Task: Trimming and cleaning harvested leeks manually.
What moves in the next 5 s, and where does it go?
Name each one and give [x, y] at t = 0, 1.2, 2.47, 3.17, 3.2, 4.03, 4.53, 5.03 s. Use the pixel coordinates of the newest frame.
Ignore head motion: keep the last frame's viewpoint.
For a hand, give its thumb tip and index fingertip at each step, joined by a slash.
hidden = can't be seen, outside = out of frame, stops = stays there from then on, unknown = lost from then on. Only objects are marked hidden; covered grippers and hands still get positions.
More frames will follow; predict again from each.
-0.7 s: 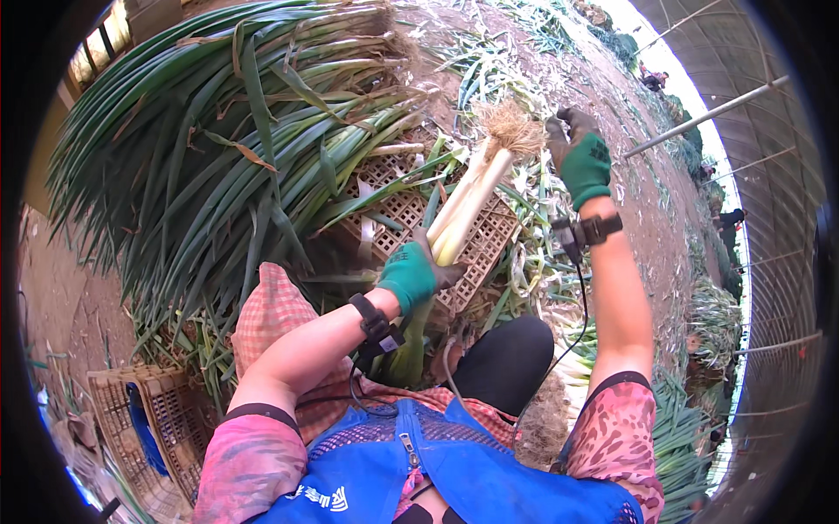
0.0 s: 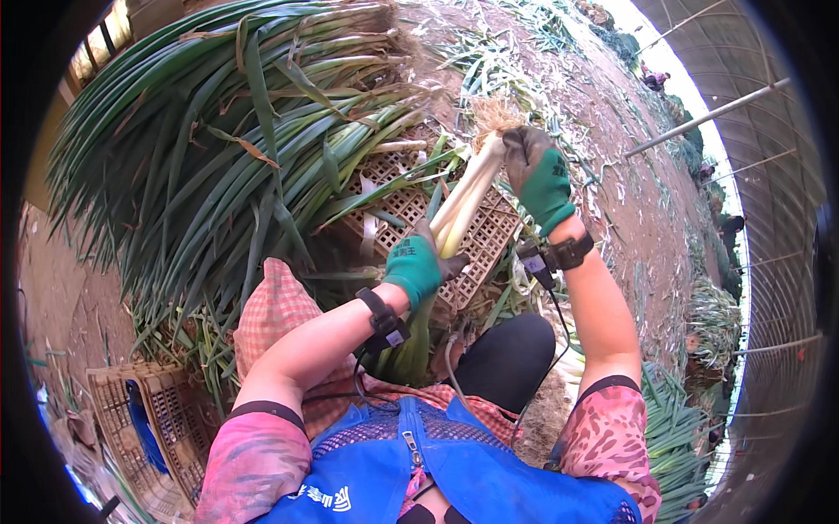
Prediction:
bunch of leeks: [452, 223] [439, 223] [363, 188] [324, 233] [326, 230] [491, 298] [358, 166] [559, 285]
left hand: [466, 262]/[426, 229] [458, 249]/[440, 225] [345, 133]/[345, 129] [237, 158]/[326, 91] [249, 149]/[344, 84] [634, 156]/[616, 22] outside [556, 328]/[572, 300]
right hand: [508, 139]/[509, 138] [603, 139]/[596, 134] [443, 270]/[432, 219] [386, 264]/[380, 192] [374, 272]/[361, 194] [419, 281]/[416, 259] [488, 300]/[495, 272] [563, 274]/[563, 246]

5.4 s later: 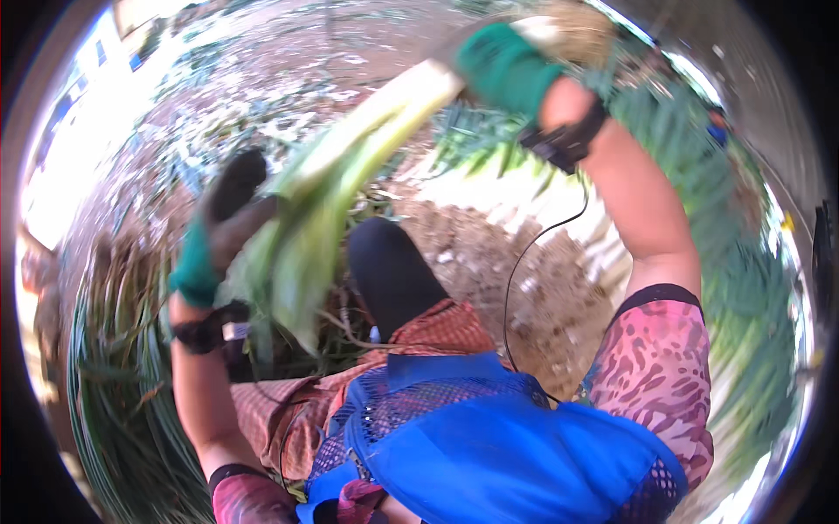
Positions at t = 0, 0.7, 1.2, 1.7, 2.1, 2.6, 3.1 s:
bunch of leeks: [367, 138] [680, 316] [667, 295] hidden hidden hidden hidden
metal air gun with hose: hidden hidden hidden [345, 312] [298, 213] [293, 265] [271, 247]
left hand: [264, 205]/[255, 162] [323, 299]/[323, 298] [321, 343]/[324, 338] [345, 331]/[348, 330] [332, 287]/[332, 277] [325, 325]/[308, 316] [193, 445]/[200, 435]
right hand: [459, 81]/[458, 70] [666, 316]/[679, 323] [659, 299]/[675, 308] [578, 208]/[586, 196] [389, 237]/[362, 226] [302, 251]/[289, 243] [273, 263]/[271, 270]

